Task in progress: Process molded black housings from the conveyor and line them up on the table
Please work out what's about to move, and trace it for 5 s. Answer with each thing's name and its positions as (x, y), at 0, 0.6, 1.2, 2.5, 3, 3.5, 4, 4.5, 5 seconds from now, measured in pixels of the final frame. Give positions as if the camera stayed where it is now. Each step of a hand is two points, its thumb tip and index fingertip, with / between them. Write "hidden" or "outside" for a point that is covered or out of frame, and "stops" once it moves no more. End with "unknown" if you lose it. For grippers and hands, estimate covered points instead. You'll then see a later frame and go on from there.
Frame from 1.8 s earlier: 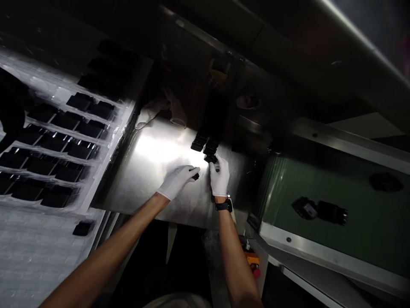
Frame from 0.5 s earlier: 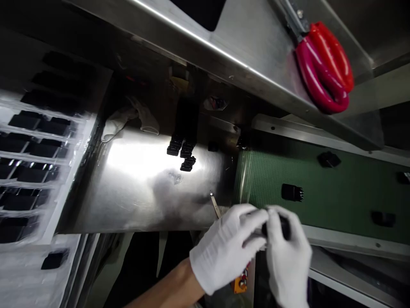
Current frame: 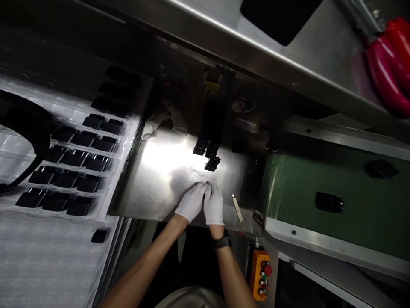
black molded housing: (208, 184) (207, 172) stops
black molded housing: hidden hidden (238, 146) (196, 166) (196, 161) (196, 157) stops
black molded housing: hidden hidden hidden hidden hidden (191, 173) (189, 168) (193, 161) (193, 162)
black molded housing: (381, 169) (381, 169) (381, 169) (381, 169) (381, 169) (381, 169) (381, 169) (381, 169) (345, 151)
left hand: (203, 194)/(209, 188) (205, 179)/(203, 163) (201, 185)/(194, 171) (198, 170)/(198, 163) (196, 165)/(197, 154) (186, 173)/(186, 162) (187, 174)/(191, 164) (193, 166)/(191, 153) (190, 175)/(184, 163)
right hand: (211, 186)/(207, 182) (218, 164)/(219, 158) (235, 147)/(241, 146) unknown

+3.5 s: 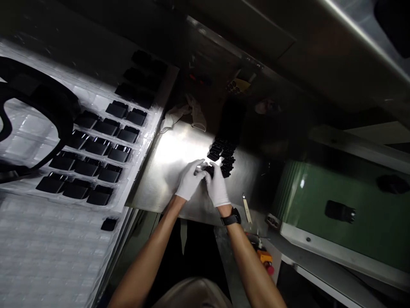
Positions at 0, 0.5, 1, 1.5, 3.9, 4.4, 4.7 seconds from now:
black molded housing: (208, 170) (205, 165) (208, 158) (209, 160) hidden hidden hidden
black molded housing: (392, 184) (392, 184) (392, 184) (365, 164) hidden hidden hidden
left hand: (202, 170)/(203, 159) (203, 171)/(207, 162) (208, 163)/(207, 150) (204, 172)/(200, 159) unknown
right hand: (205, 171)/(207, 164) (207, 171)/(206, 159) (304, 162)/(314, 149) (339, 160)/(348, 163) unknown

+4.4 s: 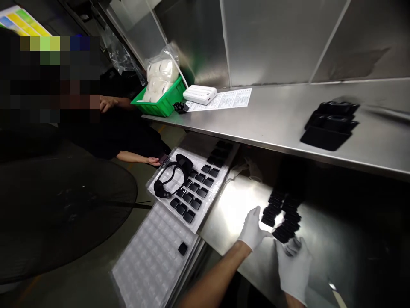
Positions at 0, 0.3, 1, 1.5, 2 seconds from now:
black molded housing: hidden hidden hidden (260, 263) (259, 241)
left hand: (277, 237)/(260, 208) (264, 262)/(258, 233) (264, 267)/(258, 244) (278, 284)/(273, 257) (262, 257)/(264, 245)
right hand: (277, 242)/(286, 245) outside unknown

